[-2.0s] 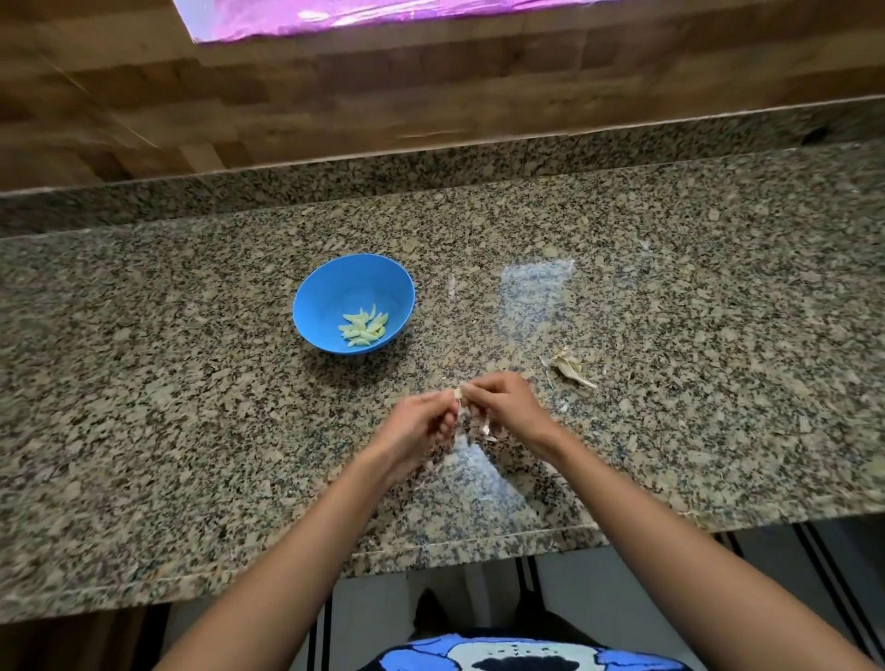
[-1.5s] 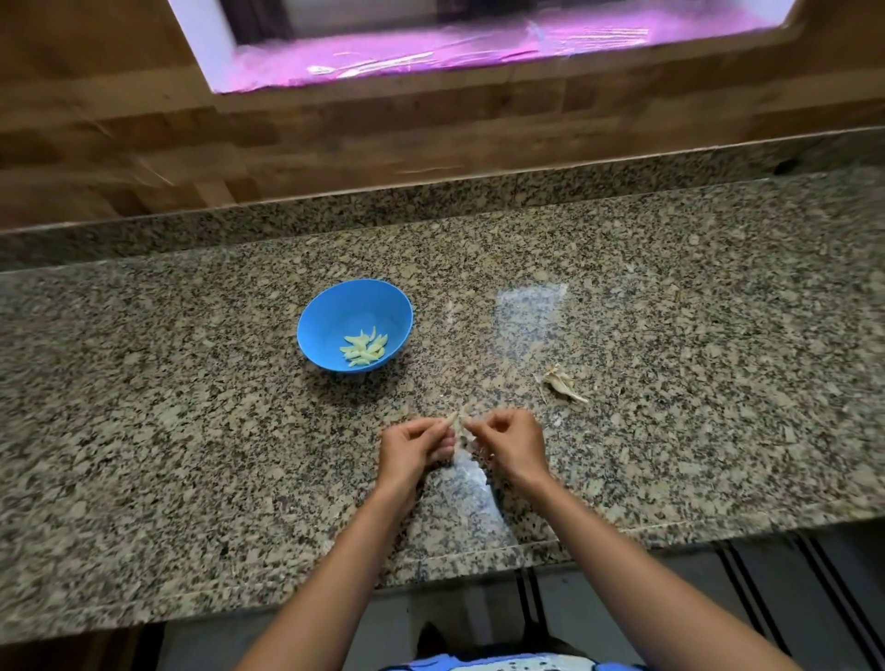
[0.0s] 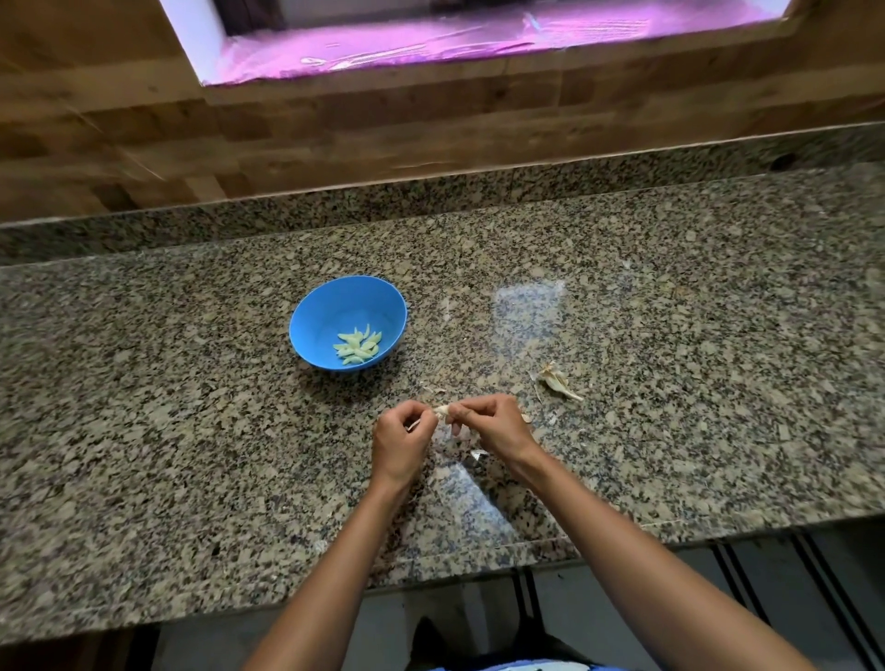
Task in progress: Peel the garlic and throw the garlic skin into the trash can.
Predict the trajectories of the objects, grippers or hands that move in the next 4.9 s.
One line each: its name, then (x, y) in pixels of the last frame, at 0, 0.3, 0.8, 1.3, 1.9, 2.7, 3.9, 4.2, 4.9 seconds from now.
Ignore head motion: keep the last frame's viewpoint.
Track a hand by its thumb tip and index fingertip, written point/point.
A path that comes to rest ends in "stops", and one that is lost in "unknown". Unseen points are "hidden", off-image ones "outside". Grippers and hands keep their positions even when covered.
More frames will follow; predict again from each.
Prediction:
garlic clove: (441, 411) (449, 414) (457, 420) (459, 417) (420, 411) (370, 429) stops
left hand: (435, 409)/(439, 421) (437, 434)/(444, 412) (456, 430)/(457, 414) (461, 426)/(460, 402) (417, 419)/(413, 411) (528, 420)/(529, 416) (472, 430)/(475, 424) stops
right hand: (448, 407)/(447, 418) (455, 409)/(454, 428) (454, 422)/(450, 433) (464, 409)/(455, 412) (492, 409)/(483, 424) (552, 442)/(549, 429) (475, 433)/(470, 423) (474, 437)/(470, 428) (473, 423)/(469, 424)

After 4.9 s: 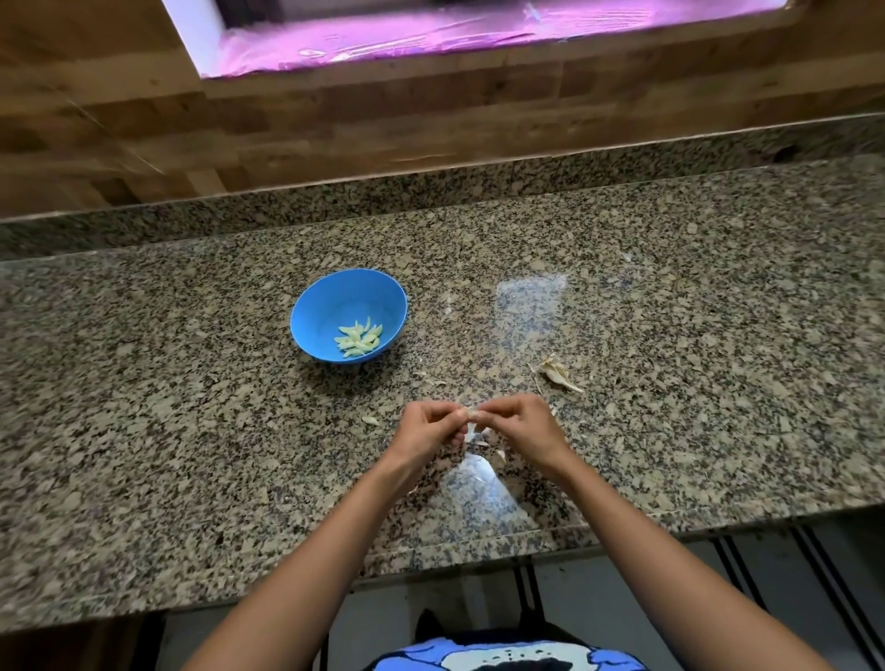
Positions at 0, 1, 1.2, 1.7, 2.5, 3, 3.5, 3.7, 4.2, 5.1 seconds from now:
garlic clove: (470, 414) (488, 417) (475, 415) (481, 415) (477, 413) (488, 428) (472, 417) (473, 421) (472, 425) (397, 431)
bunch of garlic skins: hidden hidden hidden (478, 454) (478, 454) (478, 454) (478, 454) (478, 454) (478, 454) (512, 444)
left hand: (467, 416)/(476, 422) (479, 423)/(483, 411) (474, 423)/(478, 413) (477, 427)/(476, 413) (470, 424)/(475, 409) (466, 413)/(468, 398) (470, 426)/(469, 405) (472, 425)/(468, 407) (469, 426)/(468, 410) (417, 383)/(417, 359)
right hand: (472, 414)/(469, 415) (494, 416)/(488, 431) (514, 407)/(508, 423) (486, 422)/(481, 414) (481, 415)/(475, 421) (489, 418)/(483, 430) (472, 418)/(465, 427) (472, 425)/(469, 429) (472, 427)/(463, 428) (516, 410)/(509, 434)

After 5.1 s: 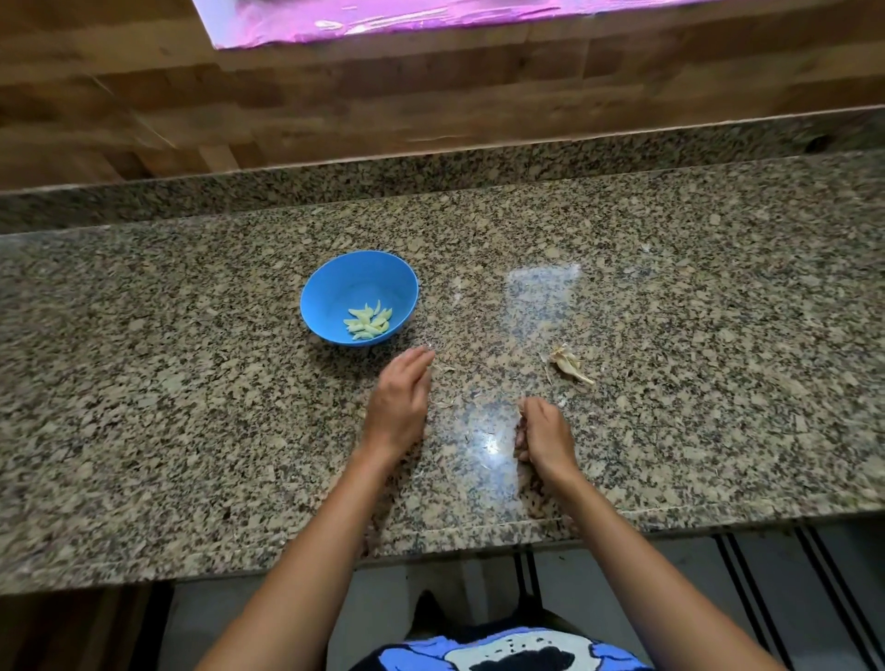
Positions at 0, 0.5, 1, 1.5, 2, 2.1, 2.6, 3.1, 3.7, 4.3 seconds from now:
garlic clove: (405, 415) (367, 416) (367, 416) hidden hidden hidden hidden hidden hidden hidden
bunch of garlic skins: (521, 433) (537, 434) (502, 442) (310, 572) outside outside outside outside outside hidden
left hand: (427, 369)/(427, 345) (524, 428)/(527, 395) (410, 487)/(437, 468) (278, 590)/(268, 573) outside outside outside outside outside outside
right hand: (526, 399)/(517, 424) (548, 413)/(546, 412) (506, 423)/(502, 420) (322, 548)/(319, 548) outside outside outside outside outside outside

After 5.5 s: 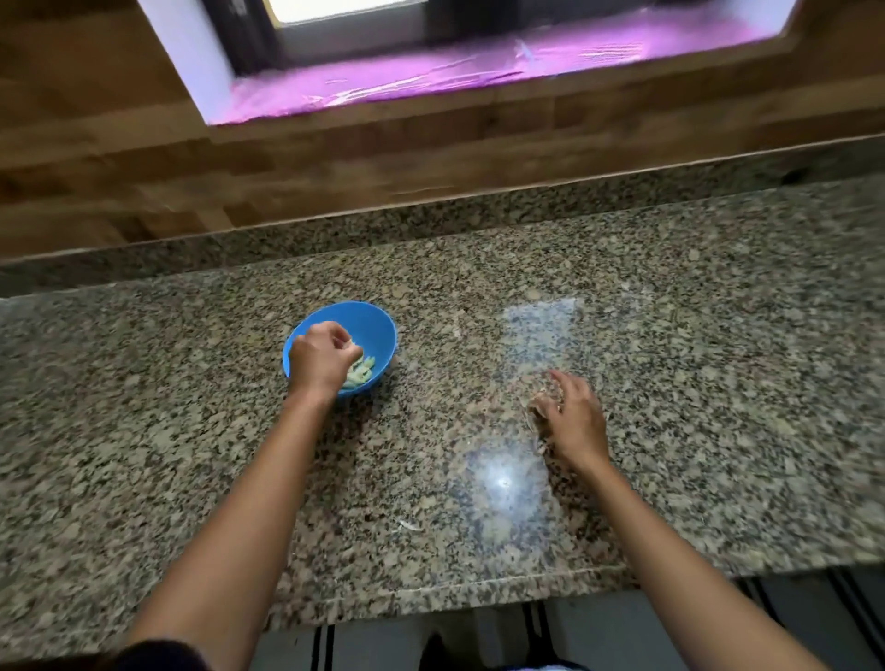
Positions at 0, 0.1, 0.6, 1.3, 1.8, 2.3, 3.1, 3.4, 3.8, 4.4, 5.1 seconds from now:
garlic bulb remnant with dry stalk: (548, 401) (546, 398) (463, 424) (494, 434) (552, 432) stops
garlic clove: hidden hidden hidden (427, 417) (450, 424) (488, 426) (433, 432) (414, 434) (432, 434) (438, 423) (447, 436)
left hand: (354, 345)/(348, 342) (350, 354)/(350, 355) (474, 415)/(470, 396) (432, 422)/(431, 412) (454, 424)/(450, 428) (486, 424)/(491, 423) (398, 431)/(399, 432) (414, 434)/(416, 430) (431, 433)/(435, 435) (431, 427)/(440, 418) (442, 439)/(445, 431)
right hand: (542, 395)/(547, 369) (532, 402)/(536, 374) (464, 402)/(466, 397) (497, 411)/(494, 397) (451, 428)/(440, 418) (482, 426)/(480, 422) (430, 460)/(439, 411) (426, 448)/(419, 421) (439, 435)/(434, 440) (446, 424)/(439, 440) (452, 433)/(441, 451)

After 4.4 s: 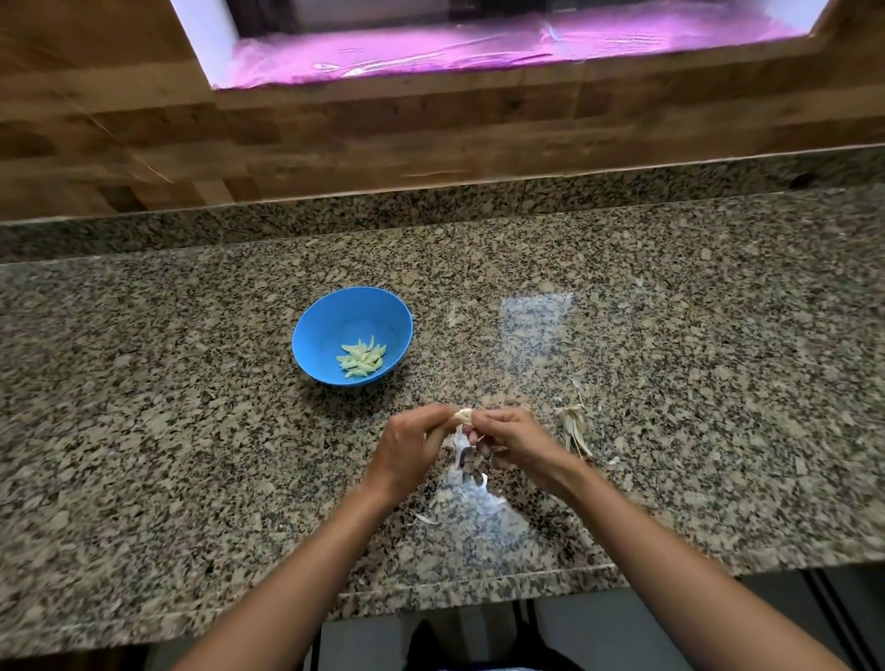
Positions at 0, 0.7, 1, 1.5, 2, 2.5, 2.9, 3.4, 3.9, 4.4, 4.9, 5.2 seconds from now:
garlic clove: (463, 416) (472, 429) (466, 439) (468, 441) (412, 433) (377, 440) stops
left hand: (451, 420)/(460, 410) (462, 433)/(466, 424) (462, 446)/(456, 427) (465, 434)/(471, 446) (414, 425)/(411, 424) (472, 449)/(481, 434) (486, 440)/(484, 441) (478, 435)/(481, 445) (472, 434)/(477, 435) (474, 442)/(481, 439) (469, 449)/(472, 432) (477, 450)/(477, 438)
right hand: (469, 417)/(462, 434) (474, 427)/(463, 445) (480, 435)/(473, 442) (478, 449)/(470, 452) (468, 441)/(465, 449) (490, 434)/(485, 417) (483, 443)/(477, 433) (494, 429)/(491, 425) (487, 441)/(479, 428) (487, 445)/(493, 468) (490, 443)/(483, 460) (480, 447)/(476, 441)

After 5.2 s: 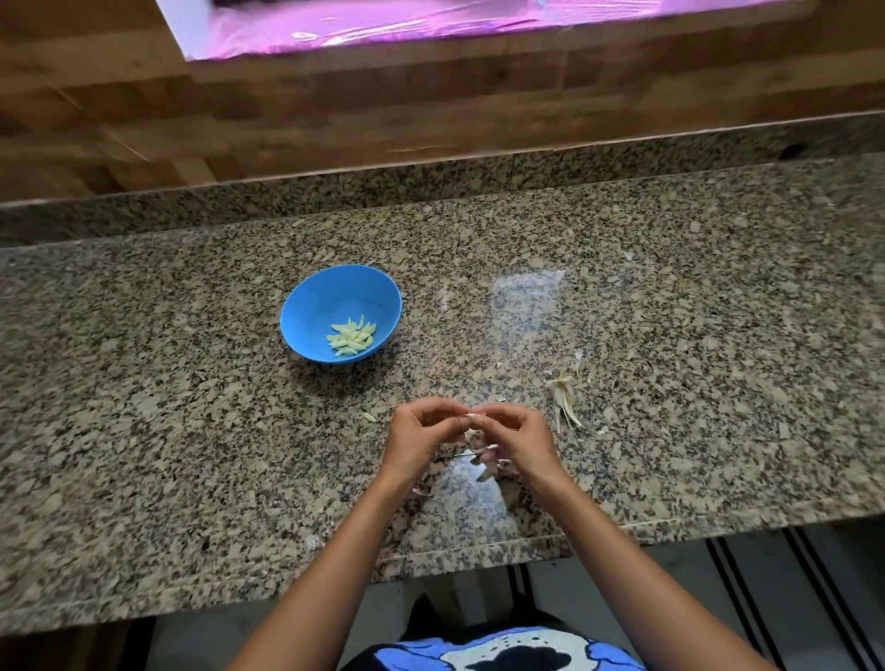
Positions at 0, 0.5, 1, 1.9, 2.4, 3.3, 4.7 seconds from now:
garlic bulb remnant with dry stalk: (563, 398) (563, 398) (563, 398) (566, 389) (568, 384) (663, 389) (643, 377)
garlic clove: (472, 415) (480, 418) (440, 407) (391, 418) stops
left hand: (468, 423)/(467, 411) (471, 418)/(471, 404) (441, 415)/(440, 401) (508, 467)/(455, 406) (535, 344)/(537, 329) (591, 320)/(594, 305) (565, 477)/(547, 469)
right hand: (471, 419)/(467, 414) (484, 424)/(476, 413) (490, 418)/(480, 419) (542, 403)/(571, 358) (570, 397)/(574, 375) (664, 406)/(671, 395) (648, 411)/(625, 401)

